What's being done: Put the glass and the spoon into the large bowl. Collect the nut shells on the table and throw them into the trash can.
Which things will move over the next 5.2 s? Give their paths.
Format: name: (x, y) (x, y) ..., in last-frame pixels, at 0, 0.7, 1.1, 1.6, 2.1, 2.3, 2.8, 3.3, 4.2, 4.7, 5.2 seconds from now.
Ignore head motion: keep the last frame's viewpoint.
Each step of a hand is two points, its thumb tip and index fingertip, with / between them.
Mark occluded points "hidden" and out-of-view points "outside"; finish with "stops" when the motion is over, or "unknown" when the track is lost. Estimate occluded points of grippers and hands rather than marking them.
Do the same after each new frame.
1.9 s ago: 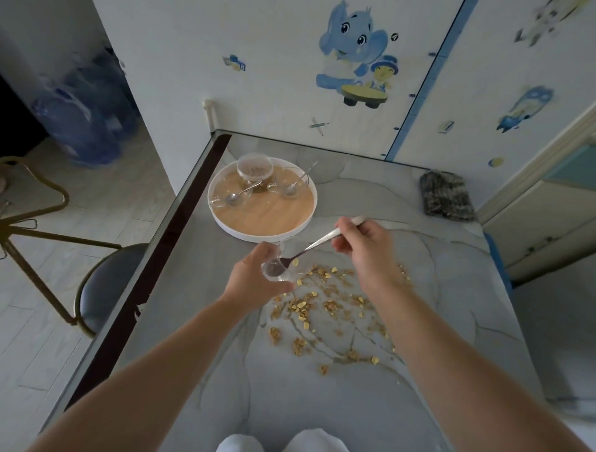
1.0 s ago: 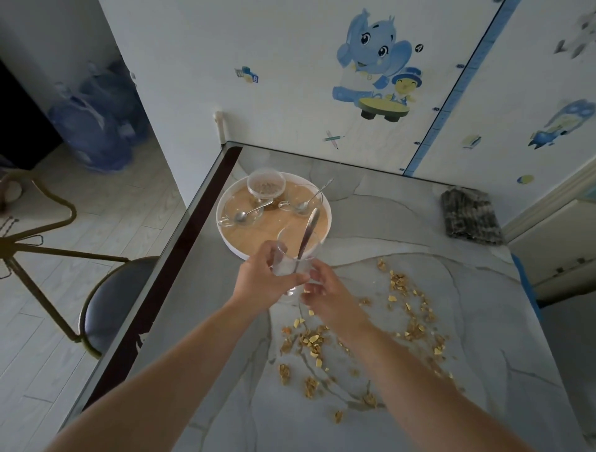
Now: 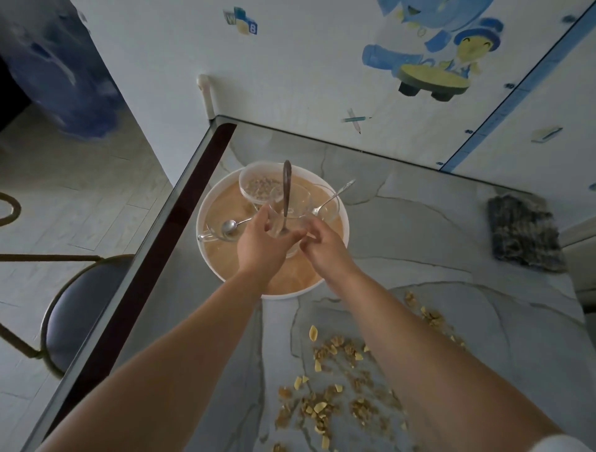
handful of brown nut shells: hidden hidden hidden hidden hidden hidden outside (235, 446) (239, 434) (269, 401) (294, 378)
left hand: (304, 227)/(277, 210) (295, 284)/(281, 267) (314, 361)/(310, 348) (264, 432)/(263, 419) (245, 430)/(259, 449) (245, 420)/(275, 446) (221, 419)/(234, 440) (240, 406)/(255, 429) (245, 395)/(260, 417) (274, 369)/(285, 384) (291, 342)/(310, 358)
right hand: (304, 242)/(301, 211) (358, 294)/(359, 263) (423, 395)/(418, 363) outside outside/(314, 448) outside/(291, 447) outside/(289, 435) (262, 443)/(272, 447) (279, 414)/(278, 412) (339, 345)/(337, 322) (307, 361)/(307, 341)

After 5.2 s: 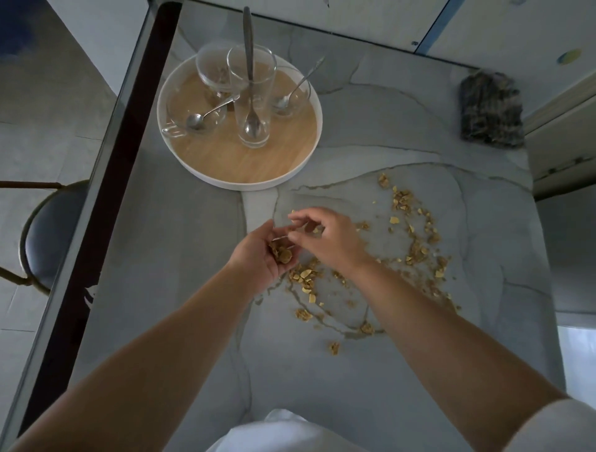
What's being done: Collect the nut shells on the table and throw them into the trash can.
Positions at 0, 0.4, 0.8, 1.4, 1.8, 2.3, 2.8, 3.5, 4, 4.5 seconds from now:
handful of brown nut shells: (281, 252) (277, 255) (283, 266) (340, 248) (330, 229) (348, 223) (351, 227) (377, 227) (386, 245) (396, 260)
left hand: (275, 223)/(294, 233) (279, 234)/(293, 243) (283, 243)/(301, 251) (336, 225)/(358, 234) (328, 210)/(349, 214) (343, 202)/(365, 207) (350, 209)/(367, 215) (370, 206)/(392, 212) (390, 226)/(410, 234) (390, 243)/(410, 245)
right hand: (291, 232)/(290, 216) (328, 226)/(328, 211) (329, 239)/(328, 234) (391, 221)/(389, 214) (383, 184)/(382, 168) (360, 210)/(356, 196) (405, 195)/(411, 182) (401, 209)/(408, 195) (442, 247)/(439, 233) (431, 238)/(426, 228)

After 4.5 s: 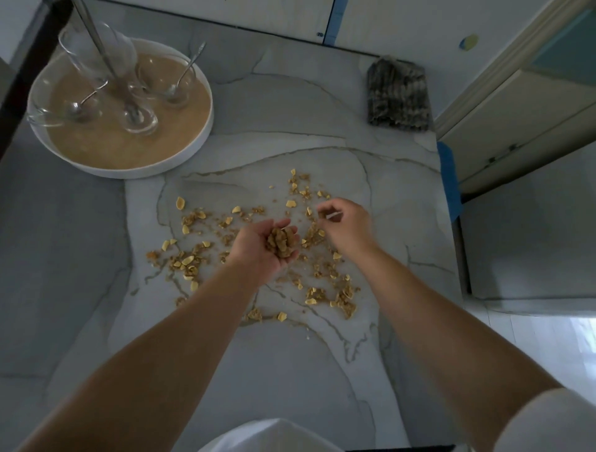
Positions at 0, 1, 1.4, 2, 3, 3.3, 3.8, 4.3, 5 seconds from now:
handful of brown nut shells: (281, 241) (258, 279) (269, 295) (209, 296) (258, 293) (265, 289) (276, 289) (284, 294) (266, 288)
left hand: (276, 224)/(292, 225) (258, 255)/(275, 260) (263, 270)/(282, 278) (210, 271)/(219, 277) (259, 268)/(270, 277) (266, 267)/(275, 272) (278, 267)/(290, 274) (286, 269)/(299, 278) (268, 264)/(280, 271)
right hand: (321, 218)/(314, 208) (347, 285)/(349, 278) (292, 286)/(292, 277) (273, 301)/(271, 288) (299, 284)/(305, 278) (339, 301)/(345, 299) (355, 294)/(356, 296) (352, 302)/(363, 314) (351, 290)/(353, 280)

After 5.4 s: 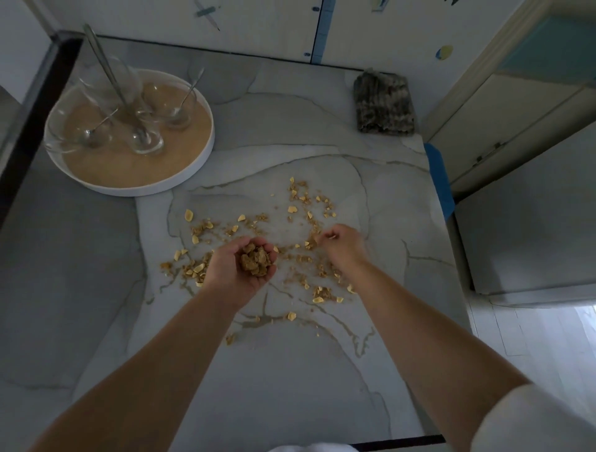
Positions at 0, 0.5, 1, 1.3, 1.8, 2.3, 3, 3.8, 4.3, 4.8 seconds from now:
handful of brown nut shells: (254, 260) (236, 237) (244, 219) (244, 210) (228, 209) (183, 233) (149, 275) (161, 272) (149, 277) (146, 293)
handful of brown nut shells: (355, 271) (350, 247) (344, 225) (334, 201) (309, 215) (283, 230) hidden hidden hidden hidden
left hand: (252, 238)/(265, 242) (233, 220)/(247, 218) (239, 203)/(252, 201) (241, 195)/(253, 193) (226, 193)/(237, 191) (179, 215)/(190, 211) (144, 256)/(153, 254) (157, 251)/(167, 251) (144, 257)/(154, 257) (144, 271)/(154, 271)
right hand: (319, 233)/(321, 240) (312, 227)/(320, 232) (335, 205)/(335, 216) (324, 175)/(327, 189) (303, 179)/(305, 181) (270, 205)/(271, 219) (236, 259)/(243, 257) (250, 260)/(253, 261) (242, 265)/(245, 268) (233, 293)/(228, 308)

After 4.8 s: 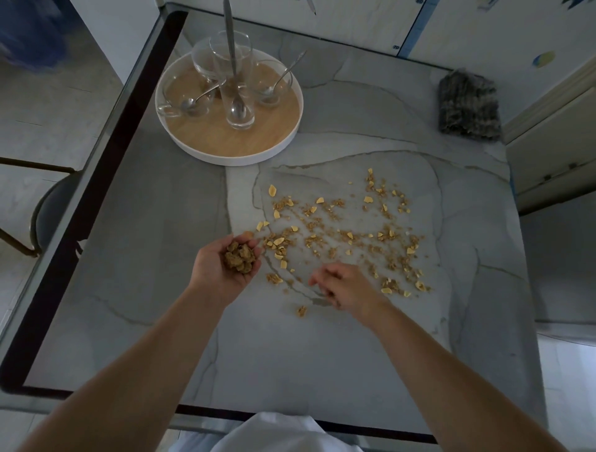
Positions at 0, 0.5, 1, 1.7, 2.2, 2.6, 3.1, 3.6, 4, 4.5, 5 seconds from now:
handful of brown nut shells: (238, 257) (231, 279) (220, 268) (217, 259) (223, 238) (223, 227) (233, 222) (293, 240) (342, 258) (360, 258) (377, 269)
handful of brown nut shells: hidden hidden hidden hidden (307, 226) (322, 234) (342, 243) (362, 254) (393, 253) (428, 252) (444, 279)
left hand: (237, 237)/(249, 238) (227, 259)/(240, 260) (215, 248)/(227, 250) (212, 241)/(224, 242) (221, 220)/(231, 220) (222, 208)/(231, 208) (231, 203)/(242, 204) (295, 221)/(307, 223) (339, 238)/(355, 242) (360, 239)/(376, 243) (384, 249)/(398, 253)
right hand: (315, 272)/(310, 285) (297, 301)/(299, 304) (286, 259)/(294, 272) (279, 265)/(282, 269) (292, 201)/(288, 212) (284, 200)/(283, 199) (288, 203)/(287, 201) (356, 223)/(354, 234) (420, 237)/(423, 233) (418, 232)/(421, 237) (448, 253)/(446, 258)

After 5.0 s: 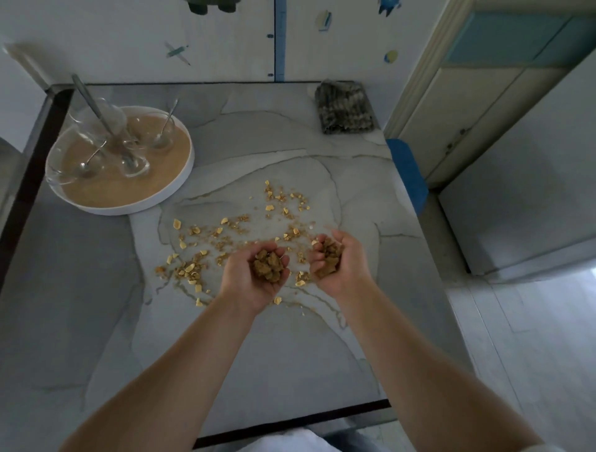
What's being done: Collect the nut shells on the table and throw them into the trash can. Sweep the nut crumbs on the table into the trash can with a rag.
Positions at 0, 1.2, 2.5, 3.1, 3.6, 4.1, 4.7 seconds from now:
handful of brown nut shells: (268, 266) (473, 280) (396, 299) (396, 307) hidden hidden hidden
handful of brown nut shells: (329, 257) (521, 260) (408, 290) (397, 302) hidden hidden hidden
left hand: (269, 246)/(279, 246) (464, 265)/(481, 260) (385, 297)/(393, 290) (376, 295)/(386, 288) (419, 291)/(422, 289) (513, 246)/(540, 254) (445, 304)/(476, 318)
right hand: (327, 234)/(320, 238) (527, 228)/(522, 238) (412, 278)/(403, 281) (402, 277)/(391, 285) (441, 270)/(438, 274) (543, 221)/(547, 226) (494, 255)/(503, 265)

